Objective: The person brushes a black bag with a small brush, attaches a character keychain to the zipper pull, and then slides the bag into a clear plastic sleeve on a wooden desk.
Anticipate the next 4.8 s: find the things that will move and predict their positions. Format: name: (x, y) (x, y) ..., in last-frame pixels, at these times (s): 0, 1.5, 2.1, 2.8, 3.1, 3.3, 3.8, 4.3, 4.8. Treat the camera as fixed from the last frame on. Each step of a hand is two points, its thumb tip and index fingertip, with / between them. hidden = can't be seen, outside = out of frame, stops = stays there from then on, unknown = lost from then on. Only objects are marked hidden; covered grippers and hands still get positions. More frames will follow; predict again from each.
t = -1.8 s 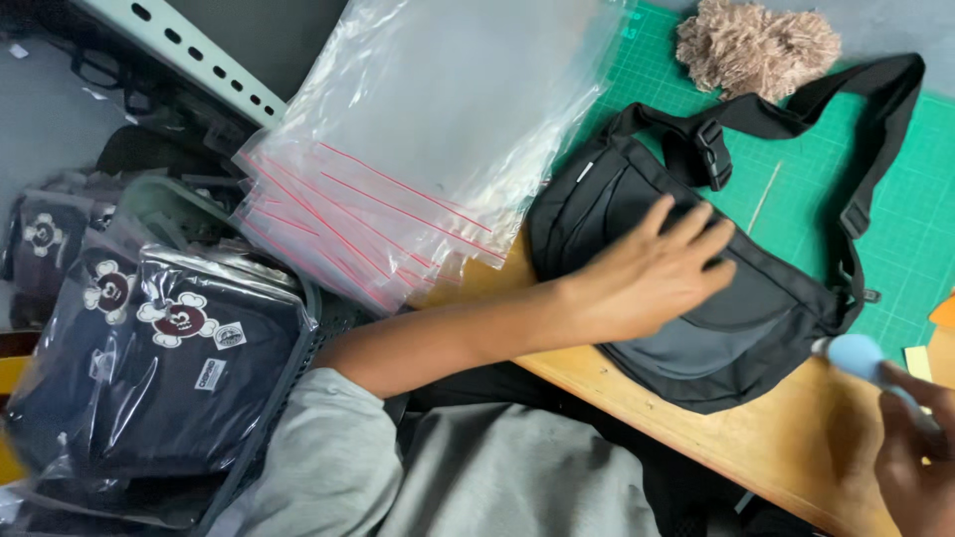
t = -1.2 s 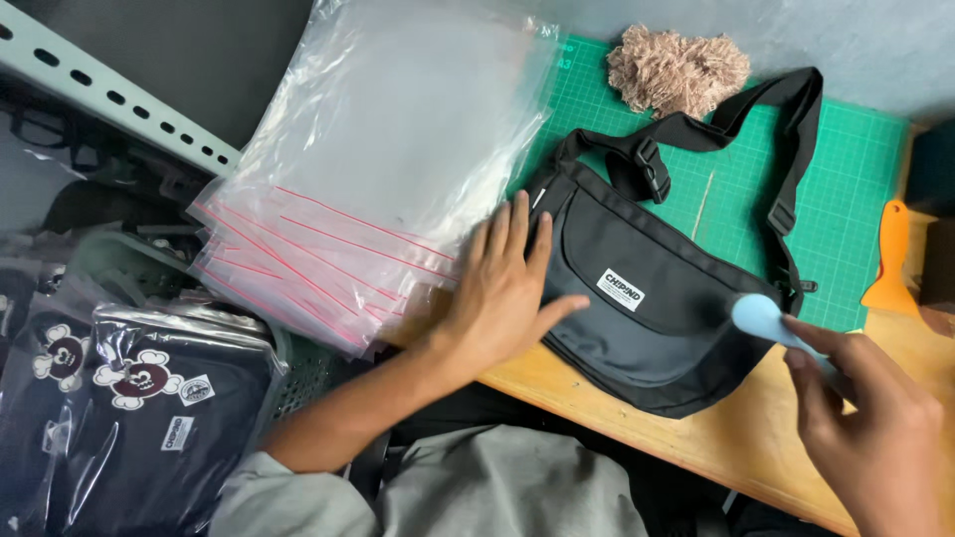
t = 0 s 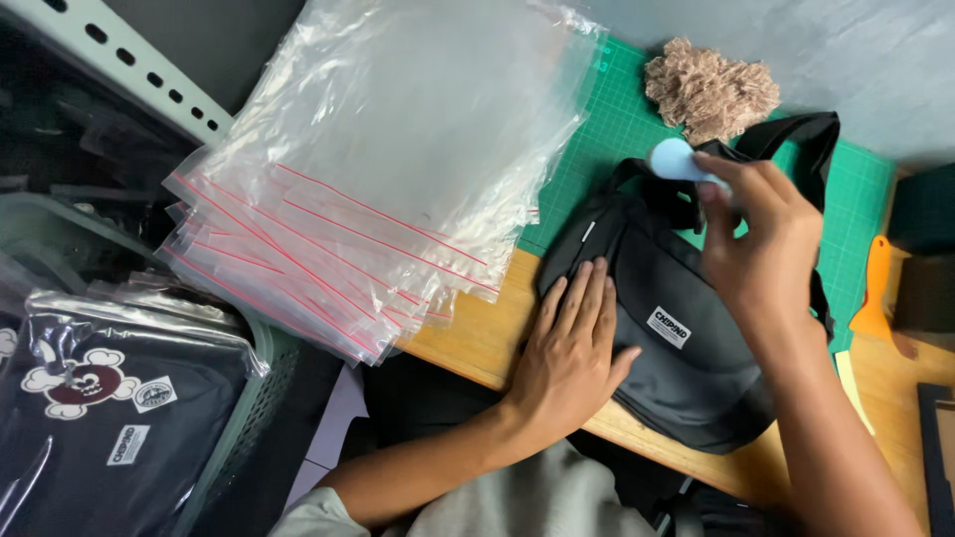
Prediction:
black shoulder bag: (679, 325) (701, 326) (697, 330) (695, 327) (692, 330) (695, 330) (696, 330) (686, 324) (696, 306)
small light blue brush: (692, 167) (695, 214) (642, 222) (697, 215) (704, 216) (666, 213) (694, 219) (804, 337) (830, 343)
left hand: (640, 346)/(611, 279) (619, 265)/(633, 239) (625, 294)/(632, 247) (614, 280)/(634, 240) (618, 283)/(633, 243) (617, 284)/(635, 242) (623, 289)/(638, 241) (588, 241)/(633, 208) (590, 222)/(616, 188)
right hand: (714, 183)/(696, 157) (709, 226)/(699, 216) (649, 240)/(636, 231) (709, 240)/(691, 220) (709, 241)/(700, 223) (668, 230)/(660, 209) (707, 243)/(696, 232) (804, 344)/(816, 320) (824, 346)/(863, 311)

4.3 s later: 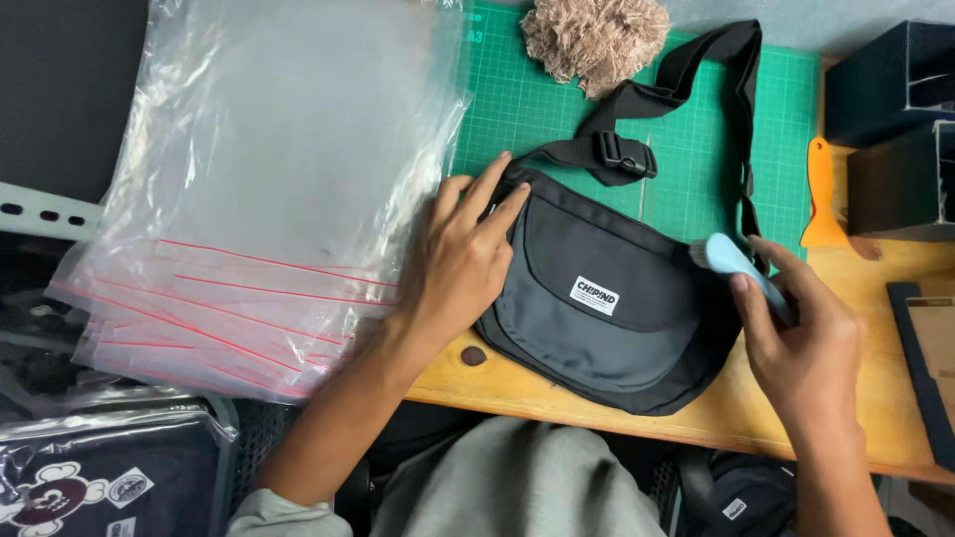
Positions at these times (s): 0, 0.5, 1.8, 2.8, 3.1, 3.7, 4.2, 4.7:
black shoulder bag: (609, 292) (619, 270) (630, 220) (632, 224) (655, 243) stops
small light blue brush: (743, 270) (775, 267) (811, 282) (610, 238) (553, 184) (538, 208) (534, 173) (533, 188)
left hand: (491, 231)/(525, 185) (489, 211)/(504, 168) (496, 211)/(519, 172) (496, 211)/(483, 180) (502, 211)/(497, 172) (532, 243)/(516, 173) (537, 270)/(510, 166) (542, 286)/(514, 156)
right hand: (743, 278)/(752, 249) (770, 272)/(802, 225) (790, 301)/(796, 285) (626, 256)/(610, 225) (565, 197)/(553, 171) (542, 210)/(535, 196) (541, 182)/(550, 167) (537, 195)/(542, 181)

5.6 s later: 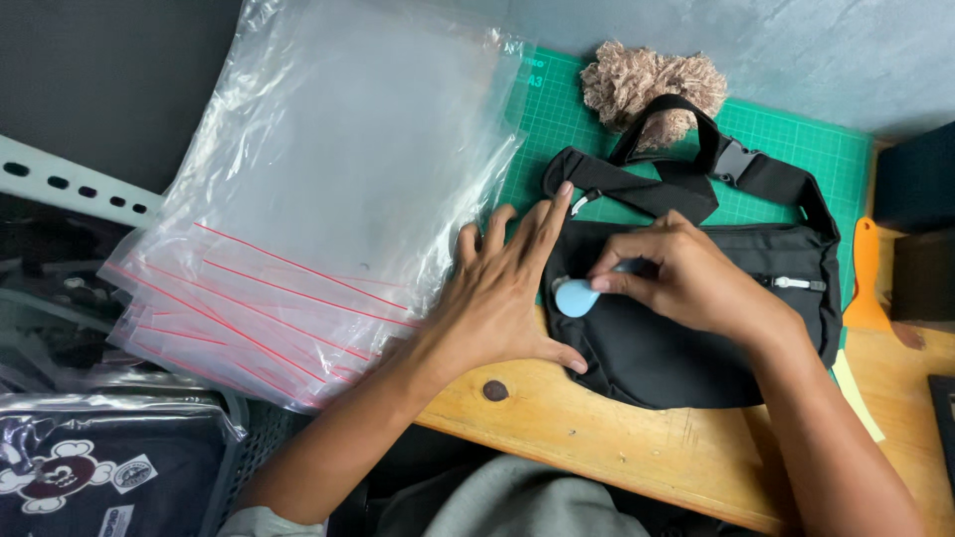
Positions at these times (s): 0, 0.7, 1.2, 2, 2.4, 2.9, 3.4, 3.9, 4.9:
black shoulder bag: (689, 316) (694, 313) (699, 311) (720, 316) (719, 316) (724, 320) (731, 321) stops
small light blue brush: (591, 291) (590, 210) (585, 237) (615, 209) (620, 208) (616, 222) (636, 235) (625, 219) (637, 229)
left hand: (580, 378)/(566, 187) (587, 371)/(555, 186) (590, 370)/(548, 187) (600, 356)/(608, 284) (595, 351)/(610, 288) (598, 349)/(655, 304) (604, 351)/(626, 299) (614, 341)/(593, 309) (615, 347)/(595, 308)
right hand: (589, 296)/(595, 276) (599, 201)/(605, 213) (587, 235)/(599, 238) (617, 209)/(625, 199) (626, 206)/(636, 201) (626, 226)/(631, 217) (650, 236)/(654, 227) (634, 224)/(644, 213) (653, 239)/(662, 232)

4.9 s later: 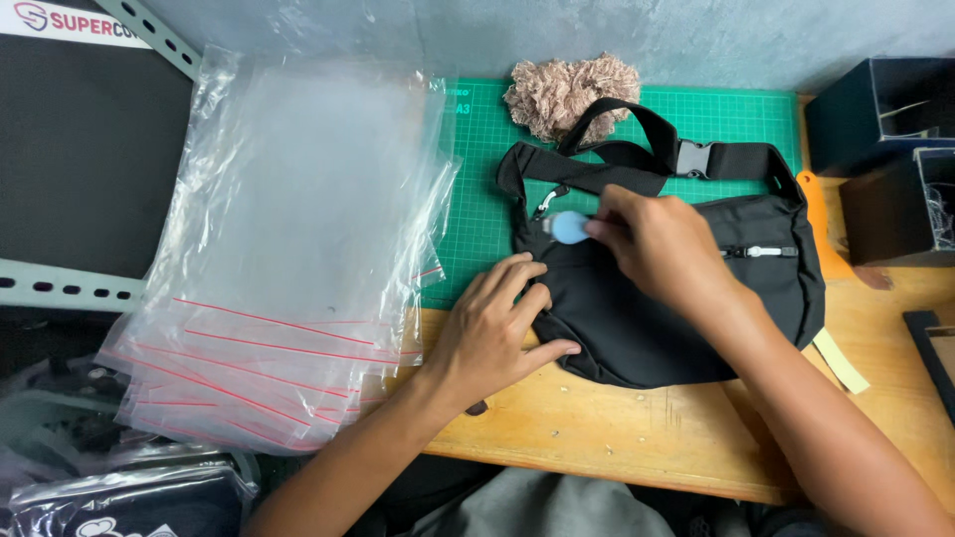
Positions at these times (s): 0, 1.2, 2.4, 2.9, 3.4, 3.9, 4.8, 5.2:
black shoulder bag: (671, 291) (658, 314) (639, 300) (635, 301) (653, 309) (622, 298) (627, 297) (632, 304)
small light blue brush: (580, 227) (762, 255) (794, 287) (806, 278) (827, 365) (785, 294) (777, 243) (814, 256)
left hand: (573, 343)/(544, 309) (541, 357)/(546, 292) (612, 356)/(616, 266) (597, 370)/(613, 266) (809, 269)/(738, 262) (757, 235)/(756, 235) (752, 254)/(767, 177) (756, 283)/(749, 227)
right hand: (597, 233)/(605, 224) (784, 266)/(791, 259) (806, 295)/(821, 310) (817, 290)/(829, 288) (839, 371)/(837, 371) (800, 303)/(803, 305) (795, 255)/(795, 258) (833, 268)/(830, 268)

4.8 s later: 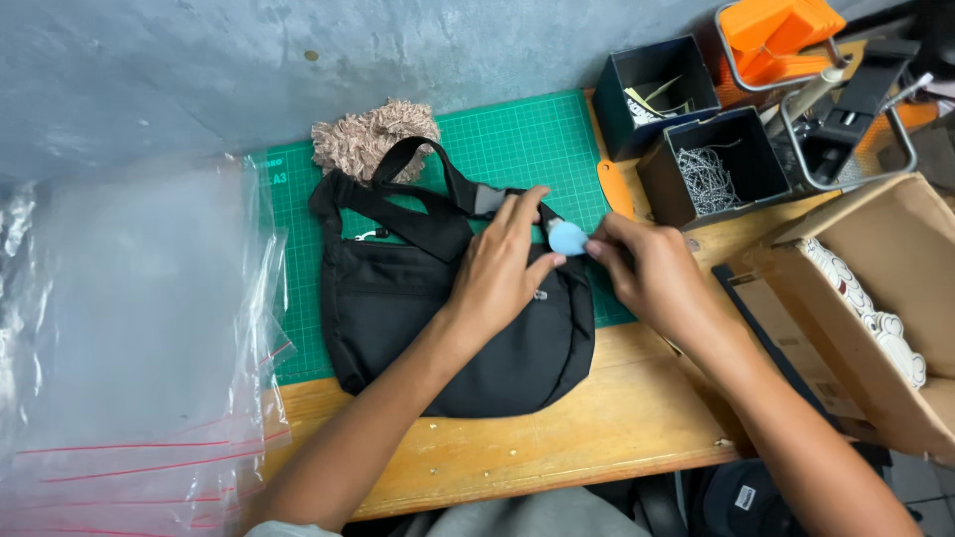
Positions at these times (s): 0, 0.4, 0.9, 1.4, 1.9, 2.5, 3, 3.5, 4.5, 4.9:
small light blue brush: (579, 242) (605, 249) (553, 231) (564, 255) (580, 234) (557, 236) (560, 219) (556, 210) (604, 289) (608, 333)
left hand: (557, 258)/(547, 188) (565, 285)/(546, 236) (565, 289)/(535, 195) (566, 290)/(543, 198) (566, 287)/(549, 197) (567, 288)/(551, 198) (568, 290)/(529, 184) (566, 287)/(525, 176) (567, 289)/(548, 183) (566, 286)/(547, 188)
right hand: (595, 249)/(597, 252) (620, 257)/(620, 257) (568, 239)/(572, 236) (585, 260)/(588, 264) (593, 233)/(602, 244) (572, 241)/(588, 250) (575, 219)/(590, 226) (572, 210)/(583, 222) (621, 297)/(646, 312) (622, 338)/(646, 354)

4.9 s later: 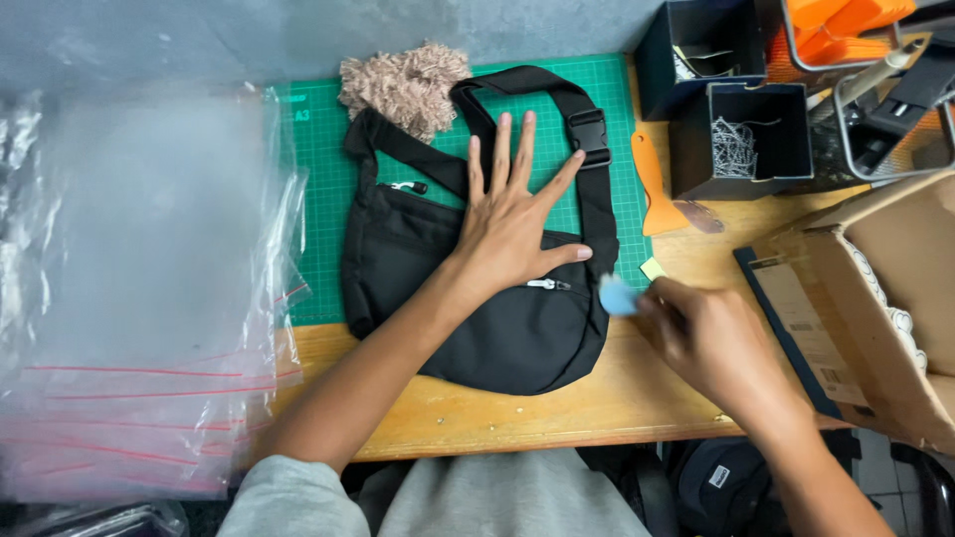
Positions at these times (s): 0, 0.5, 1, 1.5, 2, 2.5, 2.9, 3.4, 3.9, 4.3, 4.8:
black shoulder bag: (475, 292) (481, 307) (450, 314) (439, 311) (469, 322) (453, 326) (448, 326) (452, 338) (481, 337) (477, 329) (494, 352)
small light blue brush: (628, 301) (599, 406) (388, 240) (392, 134) (352, 185) (376, 105) (381, 108) (410, 186) (441, 242) (434, 250) (399, 169)
left hand: (589, 252)/(585, 149) (511, 352)/(479, 260) (451, 357)/(387, 275) (456, 359)/(381, 284) (412, 308)/(344, 245) (413, 310)/(363, 256) (413, 313)/(360, 256) (377, 277)/(345, 245) (377, 213)/(367, 226) (337, 203)/(328, 244) (383, 251)/(368, 184)
right hand: (642, 307)/(664, 325) (605, 396)/(616, 420) (401, 250)/(390, 242) (405, 145)/(404, 136) (352, 205)/(351, 163) (374, 162)/(361, 118) (380, 134)/(379, 111) (410, 193)/(400, 171) (440, 248)/(435, 233) (430, 255)/(427, 253) (398, 178)/(386, 157)

